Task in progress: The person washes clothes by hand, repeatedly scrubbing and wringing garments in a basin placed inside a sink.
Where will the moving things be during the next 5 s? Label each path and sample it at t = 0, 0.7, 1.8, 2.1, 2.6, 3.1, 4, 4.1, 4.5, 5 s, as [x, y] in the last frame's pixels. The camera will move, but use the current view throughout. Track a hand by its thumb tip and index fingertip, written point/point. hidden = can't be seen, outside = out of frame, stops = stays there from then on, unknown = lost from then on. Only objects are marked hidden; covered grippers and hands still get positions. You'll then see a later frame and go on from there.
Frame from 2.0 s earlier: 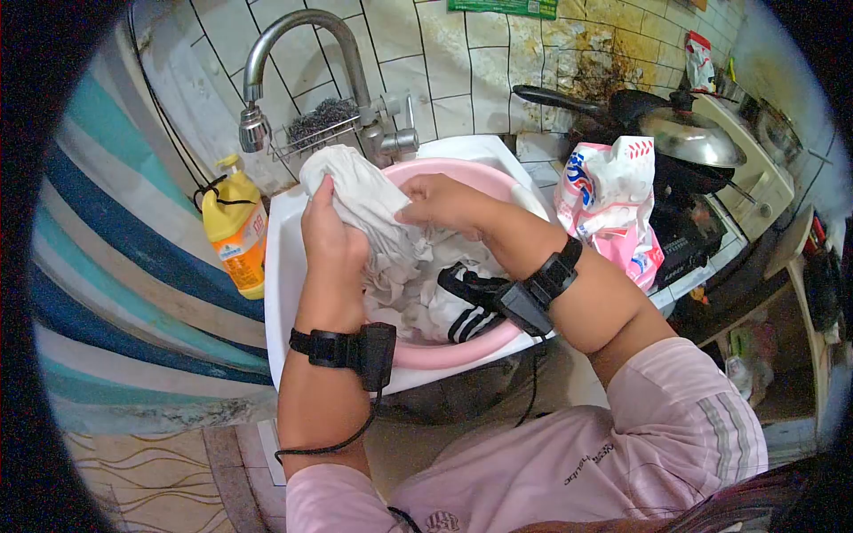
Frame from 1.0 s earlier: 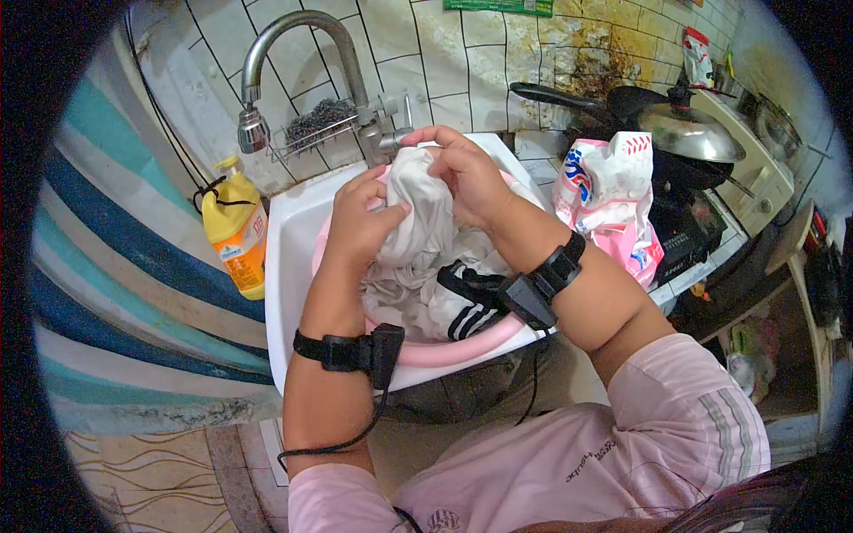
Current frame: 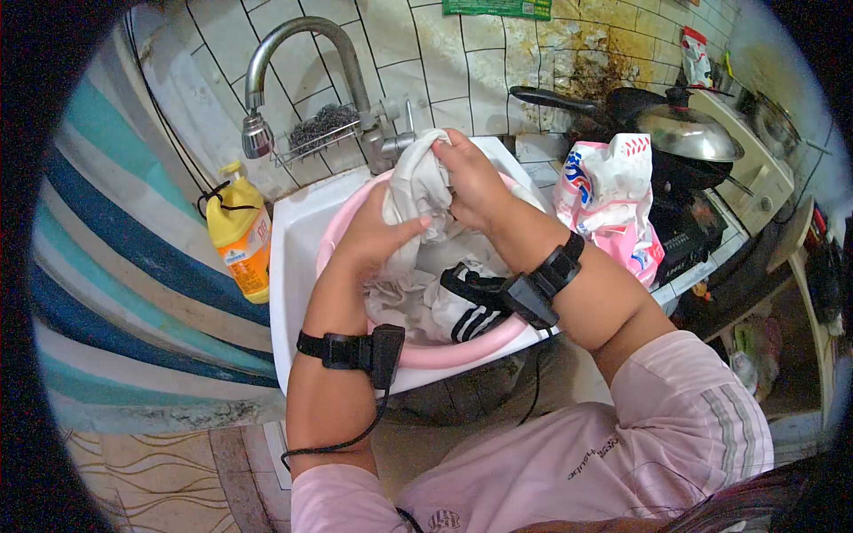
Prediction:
white garment: [413, 207] [400, 208] [406, 246] [399, 259] [405, 241] [401, 253] [405, 247] [406, 246] [413, 224] [411, 216]
left hand: [426, 208]/[410, 179] [377, 184]/[369, 174] [385, 191]/[397, 192] [376, 188]/[392, 201] [378, 183]/[400, 191] [378, 186]/[401, 189] [383, 190]/[386, 192] [383, 190]/[385, 192] [410, 200]/[407, 206] [388, 185]/[388, 184]
right hand: [432, 137]/[418, 136] [413, 186]/[413, 162] [395, 187]/[404, 188] [392, 197]/[399, 200] [395, 190]/[396, 179] [393, 197]/[397, 185] [411, 189]/[417, 180] [409, 193]/[415, 181] [421, 156]/[426, 149] [414, 164]/[403, 145]

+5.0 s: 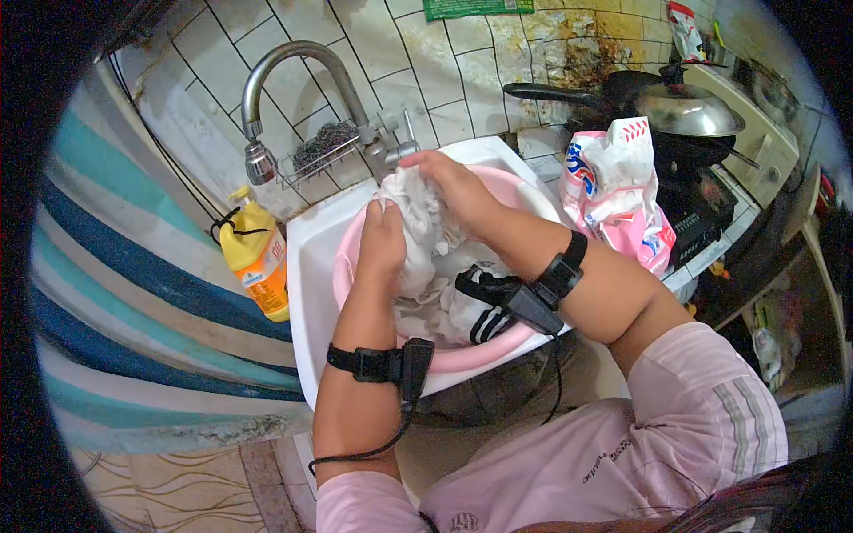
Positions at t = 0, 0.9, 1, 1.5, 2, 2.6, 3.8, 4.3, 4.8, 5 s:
white garment: [418, 224] [403, 247] [401, 236] [430, 223] [404, 238] [425, 248] [413, 243] [424, 232] [435, 269] [434, 273]
left hand: [393, 197]/[394, 195] [376, 192]/[381, 190] [384, 200]/[374, 198] [429, 217]/[412, 196] [364, 186]/[401, 176] [390, 185]/[413, 188] [385, 214]/[375, 200] [418, 235]/[398, 212] [413, 276]/[432, 264] [420, 292]/[440, 270]
right hand: [416, 173]/[403, 156] [408, 213]/[389, 196] [406, 221]/[392, 207] [425, 160]/[423, 154] [387, 206]/[386, 181] [403, 184]/[410, 183] [400, 197]/[402, 179] [424, 182]/[418, 170] [463, 254]/[458, 255] [462, 261]/[459, 259]

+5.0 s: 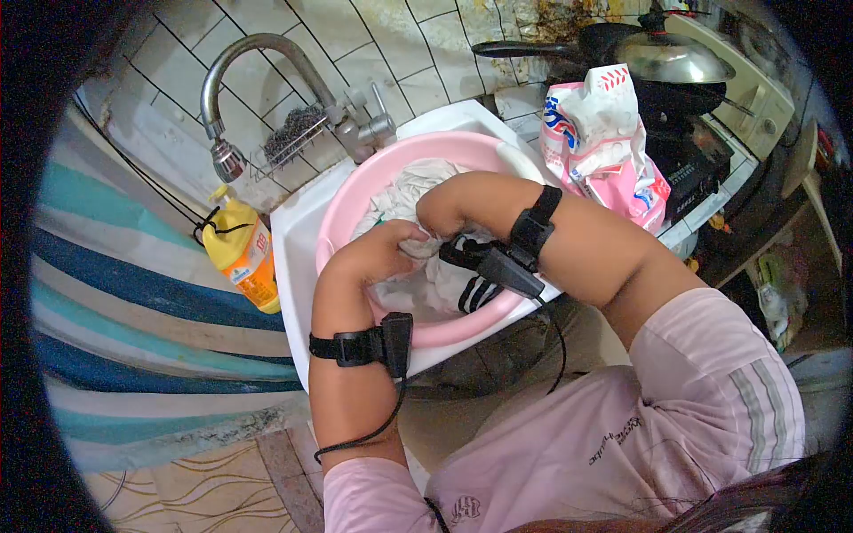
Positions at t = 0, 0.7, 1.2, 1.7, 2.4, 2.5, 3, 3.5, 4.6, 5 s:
white garment: [418, 245] [395, 197] [389, 190] [400, 231] [405, 245] [408, 222] [408, 213] [385, 205] [393, 236] [395, 217]
left hand: [404, 266]/[423, 241] [375, 204]/[352, 187] [379, 199]/[362, 177] [386, 198]/[382, 176] [386, 204]/[387, 189] [395, 205]/[397, 187] [392, 201]/[396, 182] [360, 178]/[367, 162] [359, 161]/[384, 166] [376, 157]/[387, 161]
right hand: [446, 230]/[443, 228] [400, 136]/[390, 128] [390, 130]/[383, 119] [363, 191]/[366, 175] [371, 189]/[380, 179] [379, 175]/[389, 169] [380, 155]/[391, 158] [384, 184]/[380, 134] [389, 198]/[356, 177] [393, 178]/[384, 146]

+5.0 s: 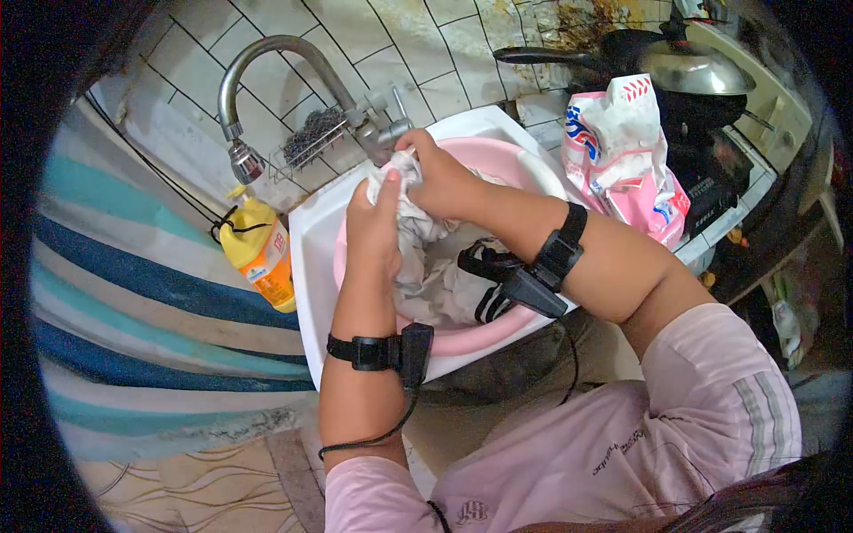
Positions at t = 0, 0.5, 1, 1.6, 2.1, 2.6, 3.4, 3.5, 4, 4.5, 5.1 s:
white garment: [413, 224] [401, 226] [408, 228] [418, 226] [409, 213] [401, 222] [417, 227] [409, 235] [412, 245] [424, 237] [417, 249]
left hand: [396, 164]/[407, 168] [347, 173]/[367, 168] [368, 165]/[393, 165] [382, 170]/[408, 169] [385, 182]/[391, 173] [365, 173]/[372, 167] [378, 167]/[403, 166] [361, 172]/[385, 170] [366, 171]/[395, 169] [381, 171]/[411, 167] [367, 176]/[392, 168]
right hand: [412, 185]/[404, 152] [386, 192]/[375, 156] [388, 182]/[381, 164] [394, 166]/[402, 157] [403, 181]/[405, 146] [399, 201]/[381, 172] [400, 176]/[398, 154] [383, 189]/[384, 170] [378, 198]/[381, 190] [395, 172]/[407, 166] [383, 195]/[387, 179]

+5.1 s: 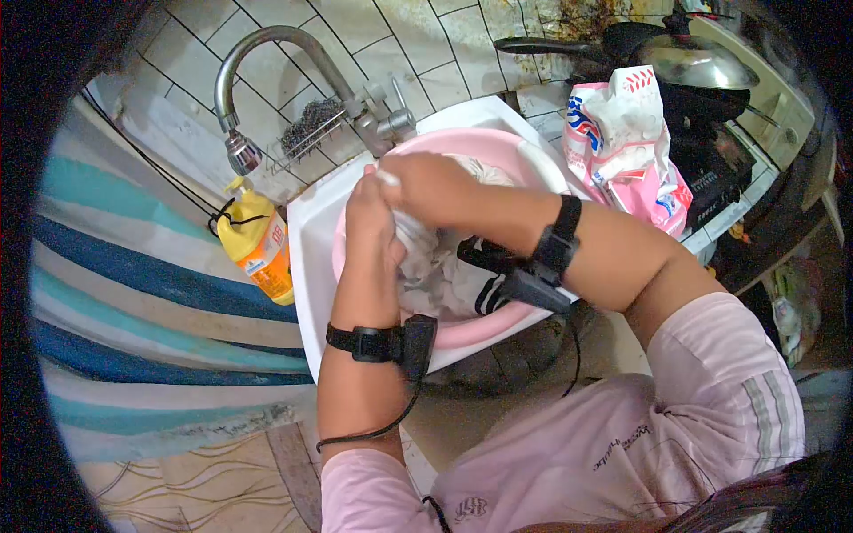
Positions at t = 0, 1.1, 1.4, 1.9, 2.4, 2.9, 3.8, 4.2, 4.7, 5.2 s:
white garment: [416, 240] [403, 192] [417, 179] [405, 237] [402, 245] [405, 246] [408, 252] [416, 203] [415, 203] [423, 204]
left hand: [365, 167]/[390, 159] [368, 169]/[374, 159] [433, 192]/[434, 168] [422, 184]/[413, 174] [409, 189]/[396, 166] [413, 192]/[400, 172] [417, 198]/[410, 181] [403, 188]/[401, 164] [384, 156]/[389, 163] [390, 162]/[409, 158]
right hand: [381, 185]/[385, 170] [414, 111]/[399, 125] [418, 108]/[406, 113] [375, 203]/[372, 179] [375, 212]/[379, 194] [375, 210]/[377, 188] [372, 199]/[379, 187] [385, 155]/[391, 148] [392, 158]/[399, 149] [397, 151]/[403, 142]

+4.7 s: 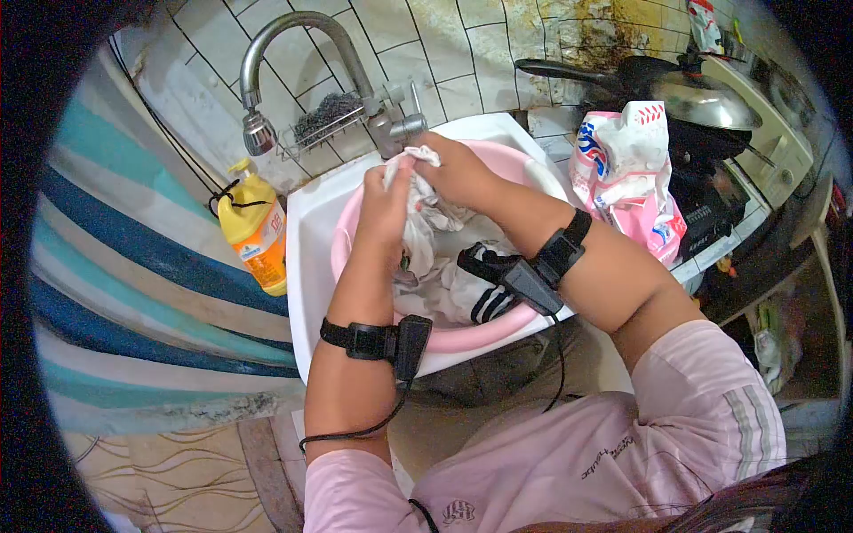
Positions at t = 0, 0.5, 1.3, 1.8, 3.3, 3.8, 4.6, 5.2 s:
white garment: [424, 207] [431, 209] [434, 208] [417, 213] [432, 212] [427, 214] [431, 217] [402, 210]
left hand: [402, 156]/[403, 165] [405, 163]/[422, 162] [413, 163]/[428, 169] [373, 163]/[394, 170] [403, 163]/[420, 170] [396, 165]/[415, 169] [412, 159]/[421, 167] [332, 171]/[351, 161]
right hand: [407, 160]/[413, 152] [412, 153]/[418, 146] [418, 158]/[419, 150] [400, 162]/[414, 152] [412, 153]/[416, 152] [410, 161]/[417, 159] [412, 156]/[418, 155] [430, 167]/[429, 139]

